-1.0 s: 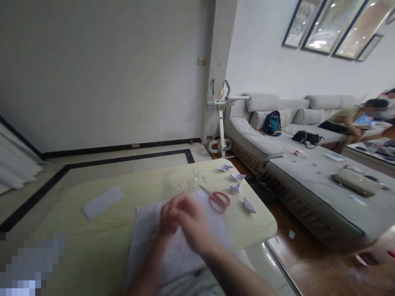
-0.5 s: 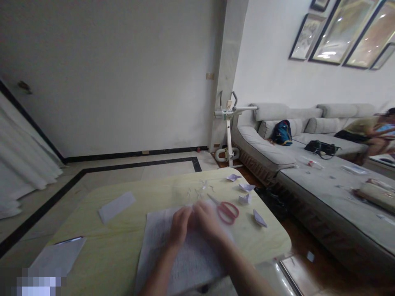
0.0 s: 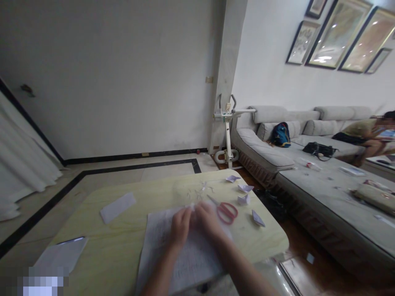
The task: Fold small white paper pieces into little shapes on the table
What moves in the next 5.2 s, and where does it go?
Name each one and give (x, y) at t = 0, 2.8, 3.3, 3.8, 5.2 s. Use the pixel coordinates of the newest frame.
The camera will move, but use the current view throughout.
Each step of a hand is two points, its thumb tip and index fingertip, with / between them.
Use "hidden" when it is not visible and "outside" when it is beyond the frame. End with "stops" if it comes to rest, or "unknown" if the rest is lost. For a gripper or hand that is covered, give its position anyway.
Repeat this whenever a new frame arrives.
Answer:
small white folded paper piece: (193, 209) hidden hidden (178, 226) (189, 185)

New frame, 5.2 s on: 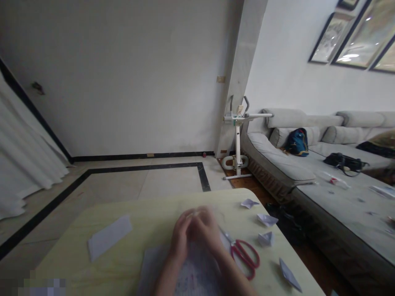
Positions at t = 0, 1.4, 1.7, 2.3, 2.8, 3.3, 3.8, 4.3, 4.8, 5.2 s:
small white folded paper piece: (196, 213) (202, 215) (194, 217) (197, 214) (197, 215) (195, 217) (193, 221) (193, 223) (194, 221) (197, 219)
left hand: (193, 214)/(195, 210) (198, 218)/(201, 212) (198, 219)/(200, 213) (193, 216)/(196, 213) (197, 223)/(197, 213) (192, 221)/(194, 215) (190, 220)/(193, 218) (189, 219)/(193, 218) (193, 219)/(195, 217) (194, 221)/(196, 220)
right hand: (194, 215)/(196, 212) (199, 217)/(196, 216) (199, 217)/(195, 222) (197, 217)/(191, 220) (198, 222)/(193, 215) (196, 221)/(193, 218) (197, 221)/(193, 223) stops

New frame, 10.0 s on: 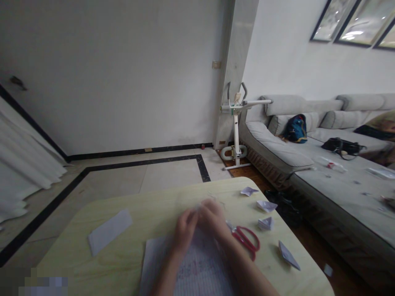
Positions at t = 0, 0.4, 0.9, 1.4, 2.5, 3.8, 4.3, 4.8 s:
right hand: (201, 206)/(202, 209) (200, 206)/(200, 210) (194, 212)/(198, 221) (198, 208)/(200, 214) (200, 208)/(202, 214) (202, 211)/(204, 216) (200, 209)/(202, 216) (199, 210)/(202, 218)

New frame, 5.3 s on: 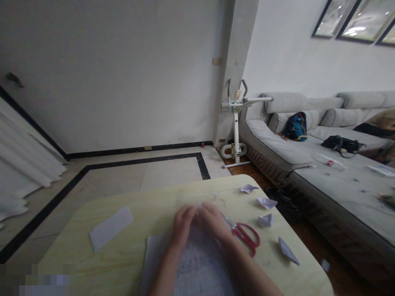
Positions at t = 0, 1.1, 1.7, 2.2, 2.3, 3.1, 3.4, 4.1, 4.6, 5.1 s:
right hand: (197, 208)/(200, 218) (200, 207)/(202, 214) (201, 205)/(201, 207) (198, 207)/(195, 208) (200, 206)/(196, 204) (199, 205)/(198, 205) (199, 205)/(197, 208) (198, 205)/(198, 210) stops

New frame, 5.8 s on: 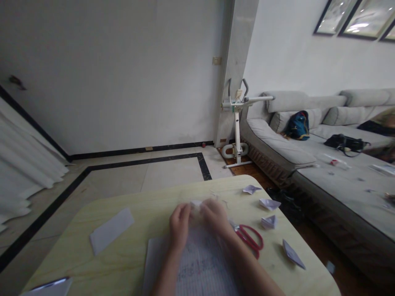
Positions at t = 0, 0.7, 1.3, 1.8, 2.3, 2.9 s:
left hand: (189, 204)/(191, 207) (194, 206)/(194, 206) (195, 206)/(196, 205) (198, 208)/(200, 203) (197, 208)/(197, 202) (192, 205)/(194, 204)
right hand: (202, 205)/(202, 211) (204, 204)/(204, 209) (203, 206)/(202, 200) (206, 203)/(203, 209) (204, 203)/(201, 208) (201, 207)/(198, 208)

